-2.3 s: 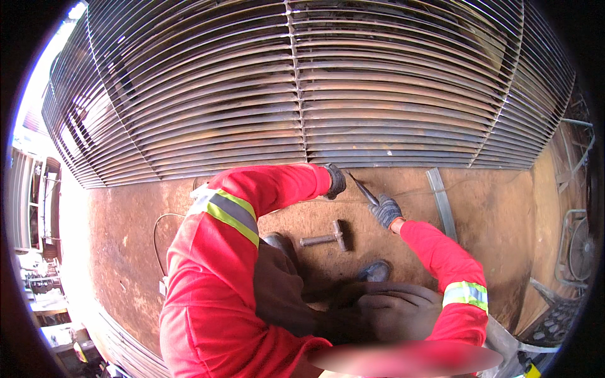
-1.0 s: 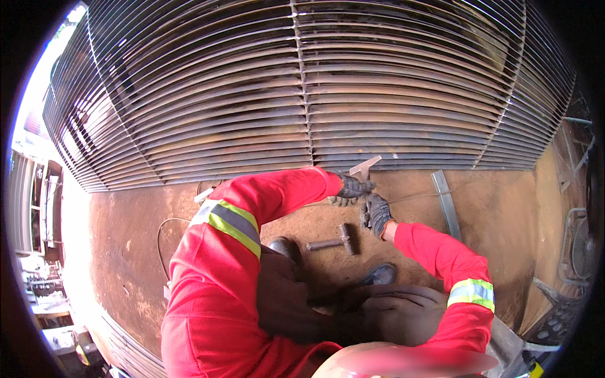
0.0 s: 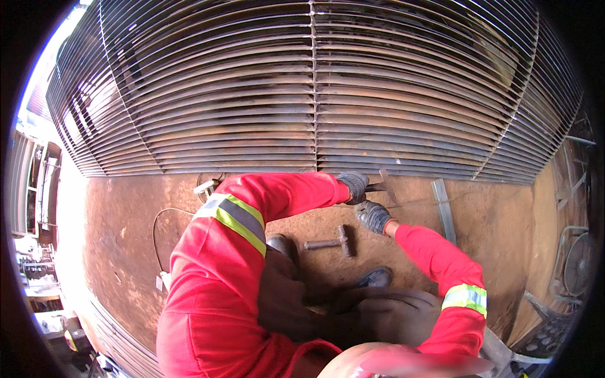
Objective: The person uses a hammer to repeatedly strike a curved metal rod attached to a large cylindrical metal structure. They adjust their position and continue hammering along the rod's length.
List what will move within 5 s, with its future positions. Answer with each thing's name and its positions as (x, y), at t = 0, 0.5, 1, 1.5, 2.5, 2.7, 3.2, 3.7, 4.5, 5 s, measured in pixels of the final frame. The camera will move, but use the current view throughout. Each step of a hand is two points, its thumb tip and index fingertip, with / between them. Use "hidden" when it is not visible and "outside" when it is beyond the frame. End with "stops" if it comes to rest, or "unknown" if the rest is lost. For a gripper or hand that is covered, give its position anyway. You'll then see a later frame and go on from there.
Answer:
slim metal chipping hammer: (374, 187) (377, 173) (345, 61) (332, 36) (333, 30) (349, 34) (328, 29) (323, 27) (314, 24) (319, 24)
left hand: (361, 197)/(359, 187) (359, 179)/(363, 166) (322, 79)/(310, 71) (318, 44)/(301, 37) (322, 35)/(311, 32) (333, 40)/(341, 27) (324, 39)/(327, 33) (290, 42)/(297, 31) (298, 29)/(277, 22) (303, 31)/(279, 25)
right hand: (357, 213)/(357, 211) (362, 222)/(362, 216) (362, 220)/(361, 213) (369, 222)/(368, 214) (370, 217)/(370, 212) (369, 216)/(369, 210) (367, 211)/(368, 206) (363, 198)/(361, 193) (359, 188)/(358, 182) (360, 187)/(363, 186)

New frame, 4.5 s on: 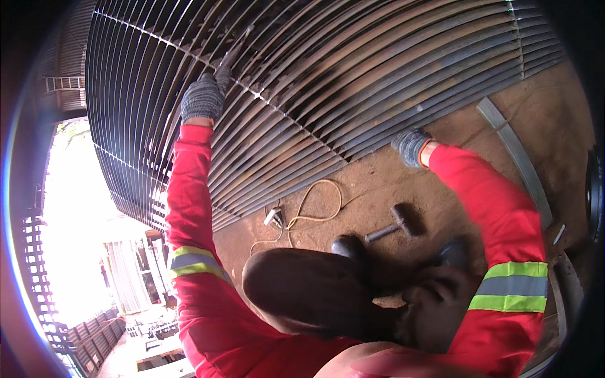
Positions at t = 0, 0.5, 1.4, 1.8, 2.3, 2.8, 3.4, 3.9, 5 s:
slim metal chipping hammer: (232, 56) (234, 53) (230, 57) (240, 81) (240, 104) (231, 101) (288, 110) (323, 125) (376, 101)
left hand: (222, 74)/(208, 80) (225, 73)/(211, 82) (225, 70)/(212, 81) (249, 111)/(250, 115) (258, 132)/(259, 130) (257, 122)/(264, 124) (308, 127)/(312, 126) (354, 150)/(352, 141) (271, 53)/(259, 35)
right hand: (404, 154)/(402, 147) (406, 153)/(408, 149) (401, 142)/(400, 134) (398, 162)/(396, 154) (408, 171)/(404, 159) (410, 168)/(408, 158) (338, 169)/(333, 154) (349, 154)/(357, 150) (395, 118)/(403, 102)

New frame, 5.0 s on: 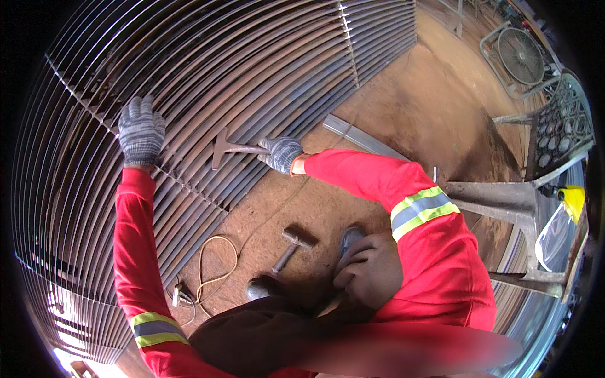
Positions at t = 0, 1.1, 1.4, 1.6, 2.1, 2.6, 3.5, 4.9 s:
slim metal chipping hammer: (240, 148) (406, 113) (422, 98) (404, 40) outside outside outside outside
left hand: (155, 113)/(147, 95) (163, 136)/(141, 109) (181, 22)/(179, 27) outside outside outside stops
right hand: (260, 157)/(262, 142) (410, 131)/(411, 132) (429, 116)/(432, 111) (416, 54)/(418, 44) outside outside outside outside

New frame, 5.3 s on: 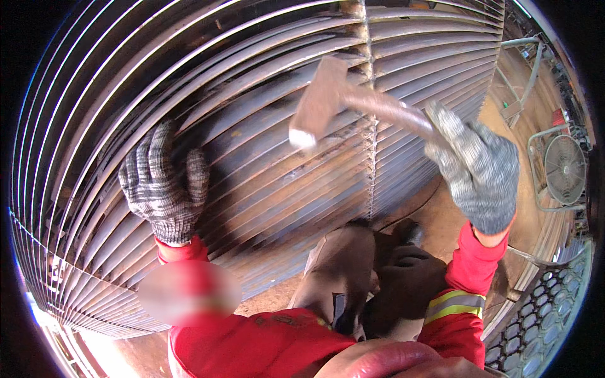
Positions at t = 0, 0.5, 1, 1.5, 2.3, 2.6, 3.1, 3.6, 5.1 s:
slim metal chipping hammer: (372, 101) (367, 80) (355, 71) (370, 61) (367, 89) (376, 52) (352, 72) (372, 20) (356, 18)
right hand: (440, 152)/(431, 109) (419, 122)/(412, 86) (405, 102)/(397, 65) (408, 87)/(401, 56) (429, 128)/(417, 84) (421, 92)/(413, 57) (406, 92)/(397, 54) (419, 57)/(413, 21) (410, 55)/(404, 15)

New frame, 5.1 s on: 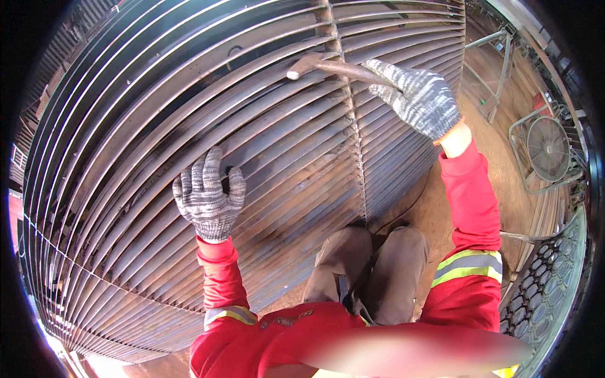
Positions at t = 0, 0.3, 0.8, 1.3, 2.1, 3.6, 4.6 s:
slim metal chipping hammer: (339, 68) (346, 54) (340, 43) (338, 49) (379, 187) (352, 167) (349, 156)
left hand: (232, 168)/(216, 148) (231, 167)/(218, 147) (230, 167)/(218, 148) (231, 168)/(219, 149) (231, 164)/(218, 145) (218, 153)/(207, 140) (205, 158)/(200, 143)
right hand: (377, 90)/(372, 61) (372, 70)/(367, 47) (367, 61)/(363, 35) (369, 67)/(366, 42) (382, 210)/(390, 201) (375, 186)/(380, 166) (371, 173)/(372, 155)

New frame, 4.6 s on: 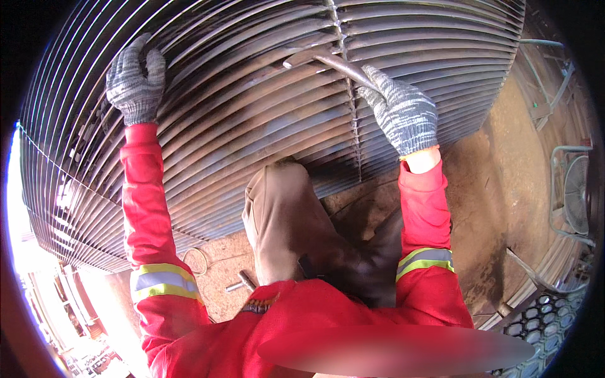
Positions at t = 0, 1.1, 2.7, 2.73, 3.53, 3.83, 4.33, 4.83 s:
slim metal chipping hammer: (335, 62) (336, 77) (336, 81) (331, 85) (329, 108) (342, 108) (320, 118) (335, 113)
right hand: (362, 91)/(370, 70) (367, 100)/(369, 77) (357, 97)/(359, 79) (354, 102)/(356, 83) (359, 134)/(362, 107) (366, 134)/(370, 111) (351, 128)/(357, 111) (364, 131)/(371, 111)

